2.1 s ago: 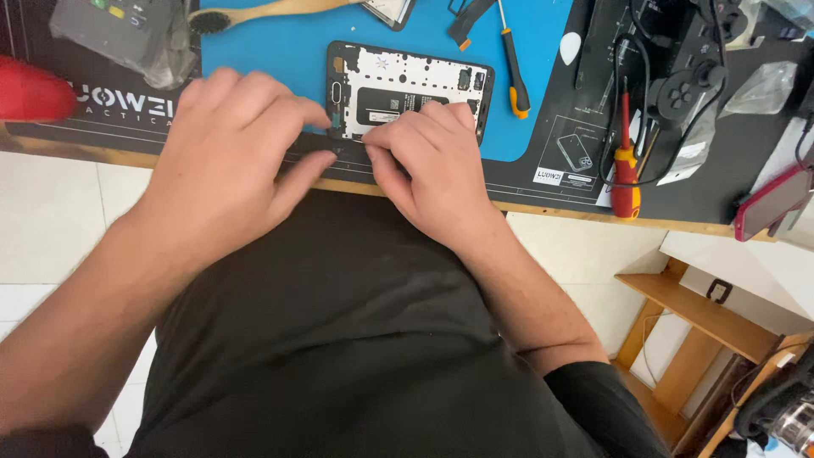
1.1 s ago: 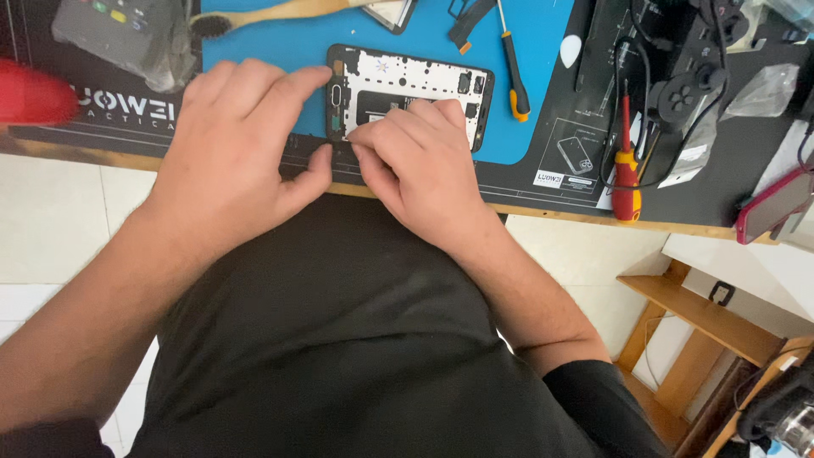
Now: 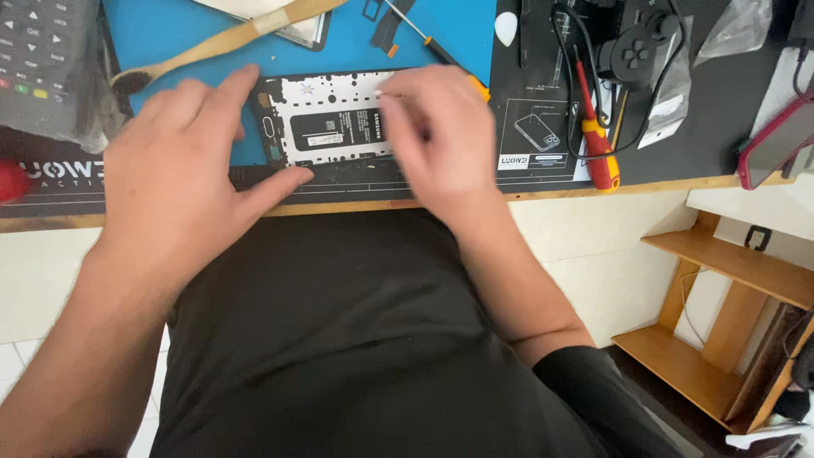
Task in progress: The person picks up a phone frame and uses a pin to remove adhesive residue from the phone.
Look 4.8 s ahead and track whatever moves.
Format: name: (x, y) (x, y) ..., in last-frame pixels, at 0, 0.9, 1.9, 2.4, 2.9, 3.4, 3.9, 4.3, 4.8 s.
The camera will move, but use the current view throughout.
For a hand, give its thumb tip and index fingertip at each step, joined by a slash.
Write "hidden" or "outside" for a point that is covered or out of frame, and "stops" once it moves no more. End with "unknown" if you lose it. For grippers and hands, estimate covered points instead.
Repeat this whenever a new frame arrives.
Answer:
thin metal pin: (378, 94) (296, 88) (285, 86) (286, 87) (291, 85) (287, 88) (281, 86) (291, 85) (288, 84)
right hand: (388, 99)/(383, 97) (317, 84)/(319, 97) (305, 80)/(312, 101) (301, 83)/(311, 98) (308, 82)/(315, 93) (306, 81)/(315, 100) (300, 83)/(307, 100) (311, 81)/(317, 97) (308, 84)/(314, 100)

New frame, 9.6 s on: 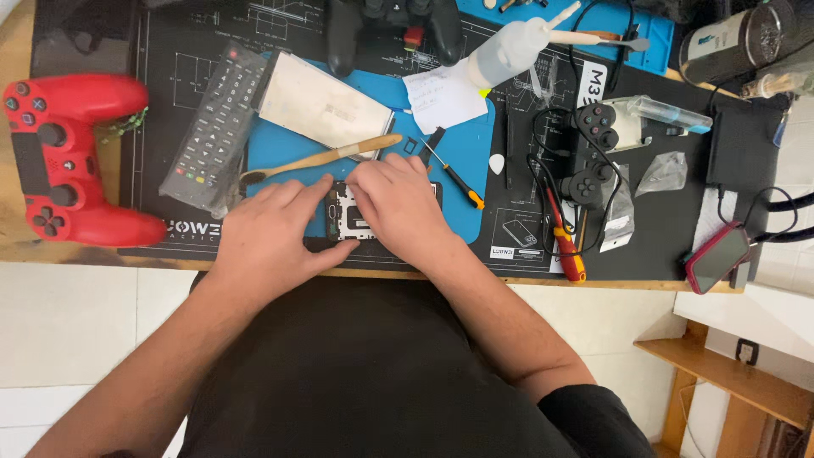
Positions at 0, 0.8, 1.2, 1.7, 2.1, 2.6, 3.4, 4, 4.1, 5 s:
black and silver phone frame: (383, 211) (380, 211) (379, 211) (381, 212) (384, 218) (371, 224) (367, 231) stops
thin metal pin: (343, 182) (350, 178) (342, 186) (346, 181) (362, 186) (380, 177) (384, 171) (393, 175) (390, 175) (370, 176)
left hand: (348, 242)/(327, 180) (348, 241)/(323, 181) (329, 190)/(332, 182) (336, 232)/(315, 185) (337, 241)/(318, 188) (349, 227)/(315, 176) (334, 211)/(326, 180) stops
right hand: (353, 185)/(356, 189) (361, 178)/(358, 179) (354, 187)/(350, 189) (356, 182)/(353, 180) (372, 189)/(369, 187) (394, 180)/(387, 178) (400, 170)/(391, 167) (406, 176)/(401, 175) (404, 177)/(399, 173) (382, 174)/(376, 174)

